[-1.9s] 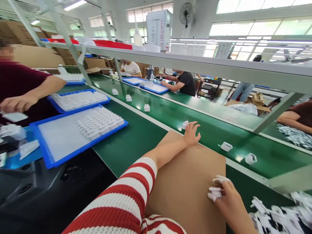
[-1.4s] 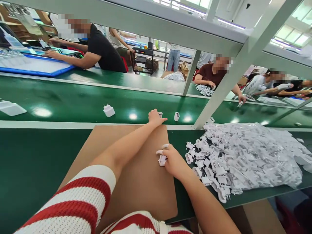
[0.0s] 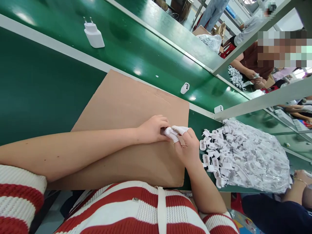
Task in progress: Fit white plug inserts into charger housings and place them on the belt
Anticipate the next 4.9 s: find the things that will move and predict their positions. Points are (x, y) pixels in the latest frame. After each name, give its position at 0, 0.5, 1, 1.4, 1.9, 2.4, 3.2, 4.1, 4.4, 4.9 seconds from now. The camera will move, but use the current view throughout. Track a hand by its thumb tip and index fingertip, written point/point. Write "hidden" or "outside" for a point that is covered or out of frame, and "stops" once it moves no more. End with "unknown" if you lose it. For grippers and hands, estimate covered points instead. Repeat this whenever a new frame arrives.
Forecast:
white charger housing: (164, 131) (166, 133) (176, 122) (153, 66) outside stops
white plug insert: (169, 131) (171, 134) (184, 121) (156, 61) hidden hidden hidden hidden hidden hidden
white charger housing: (185, 88) (185, 88) (185, 88) (185, 88) (174, 77) (180, 133) (175, 131) (169, 131) (170, 131) (181, 87)
white plug insert: hidden hidden hidden hidden (207, 139) (198, 134) (181, 132) (175, 132) (176, 132) (187, 87)
left hand: (173, 140)/(170, 135) (173, 139)/(167, 135) (172, 120)/(168, 113) (154, 74)/(145, 68) (169, 79)/(163, 78) (177, 138)/(175, 131) (176, 137)/(174, 132) (177, 136)/(173, 133) (176, 137)/(174, 133) (179, 89)/(177, 87)
right hand: (173, 135)/(171, 128) (176, 134)/(172, 132) (191, 136)/(196, 122) (204, 138)/(200, 132) (204, 138)/(201, 130) (190, 135)/(192, 123) (185, 133)/(183, 129) (180, 132)/(175, 128) (178, 132)/(176, 126) (203, 132)/(199, 126)

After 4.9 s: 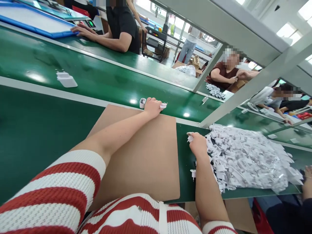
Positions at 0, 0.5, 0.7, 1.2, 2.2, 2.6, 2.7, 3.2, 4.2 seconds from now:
white charger housing: (161, 107) (154, 103) stops
white plug insert: (164, 105) (155, 99) stops
white charger housing: (142, 103) (142, 100) (158, 121) (159, 138) (158, 142) (158, 142) (158, 142) (158, 142) (166, 147)
white plug insert: (190, 138) (182, 134) (179, 135) (172, 136) (164, 143) (164, 142) (165, 143) (166, 142) (169, 147)
left hand: (163, 108)/(162, 107) (141, 102)/(136, 97) (154, 122)/(156, 118) (164, 146)/(163, 136) (166, 147)/(167, 143) (166, 147)/(167, 143) (166, 147)/(167, 144) (167, 147)/(167, 144) (165, 150)/(170, 145)
right hand: (192, 140)/(188, 135) (184, 134)/(182, 131) (180, 136)/(178, 136) (172, 136)/(175, 134) (172, 144)/(167, 140) (173, 144)/(167, 139) (175, 145)/(167, 140) (175, 146)/(168, 140) (171, 154)/(172, 143)

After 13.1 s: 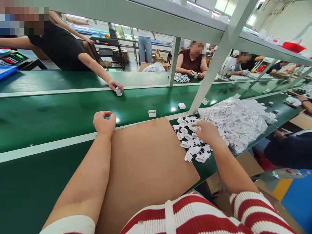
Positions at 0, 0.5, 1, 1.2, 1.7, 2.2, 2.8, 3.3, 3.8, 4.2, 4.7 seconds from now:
white charger housing: (152, 114) (152, 114) (133, 122) (143, 139) (143, 151) (139, 150) (130, 156) (130, 158) (108, 123) (74, 131) outside
white plug insert: hidden hidden (177, 133) (172, 135) (156, 143) (150, 144) (139, 152) (146, 151) (110, 118) (100, 118) (85, 119)
white charger housing: (182, 106) (182, 106) (182, 106) (182, 106) (182, 106) (182, 106) (182, 106) (182, 106) (182, 106) (182, 106) (140, 121)
left hand: (112, 116)/(113, 114) (126, 115)/(125, 110) (143, 118)/(144, 116) (153, 135)/(154, 129) (158, 152)/(154, 146) (156, 152)/(154, 148) (155, 153)/(155, 151) (156, 152)/(154, 150) (117, 123)/(113, 122) (121, 111)/(103, 105) (143, 124)/(137, 117)
right hand: (195, 128)/(193, 127) (184, 130)/(176, 126) (179, 135)/(177, 125) (177, 134)/(174, 128) (162, 141)/(162, 137) (158, 145)/(156, 137) (153, 148)/(146, 148) (156, 149)/(149, 149) (190, 140)/(182, 137) (182, 133)/(180, 132) (176, 140)/(173, 127)

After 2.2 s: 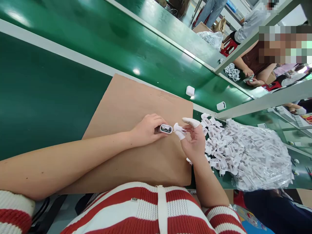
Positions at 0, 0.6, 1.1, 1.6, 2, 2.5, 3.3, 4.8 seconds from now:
white charger housing: (166, 129) (154, 130) (159, 136) (151, 71) (110, 50) hidden hidden hidden
white plug insert: (177, 128) (161, 128) (164, 130) (147, 66) (136, 58) (120, 46) stops
white charger housing: (190, 91) (190, 91) (190, 91) (190, 91) (190, 91) (176, 93) (172, 134) (136, 68)
white plug insert: hidden hidden hidden hidden (222, 140) (240, 152) (180, 137) (139, 65)
left hand: (169, 134)/(168, 128) (168, 135)/(167, 131) (169, 134)/(167, 130) (147, 77)/(143, 73) (158, 65)/(145, 44) (171, 97)/(168, 85) (176, 140)/(174, 135) (142, 73)/(137, 66)
right hand: (177, 131)/(181, 122) (170, 131)/(164, 126) (170, 131)/(164, 126) (204, 144)/(198, 136) (204, 134)/(203, 131) (202, 141)/(205, 124) (181, 135)/(175, 129) (193, 112)/(192, 101)

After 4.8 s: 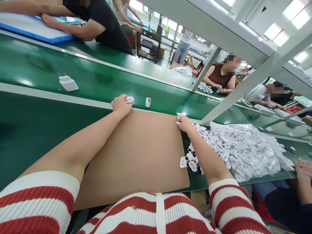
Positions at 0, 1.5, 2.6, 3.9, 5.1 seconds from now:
white charger housing: (129, 100) (102, 94) (102, 94) hidden hidden
white plug insert: (130, 98) (99, 91) (99, 91) hidden hidden
white charger housing: (148, 102) (158, 138) (155, 138) (136, 98) (116, 95)
white plug insert: (179, 118) (159, 135) (153, 134) (138, 96) (115, 91)
white charger housing: (231, 119) (231, 119) (231, 119) (231, 119) (160, 141)
white plug insert: hidden hidden hidden (189, 133) (170, 133)
left hand: (134, 103)/(130, 99) (163, 143)/(162, 140) (162, 142)/(161, 141) (140, 101)/(133, 97) (165, 145)/(163, 138)
right hand: (178, 122)/(176, 114) (167, 138)/(164, 135) (164, 136)/(159, 133) (192, 137)/(188, 131) (172, 135)/(170, 130)

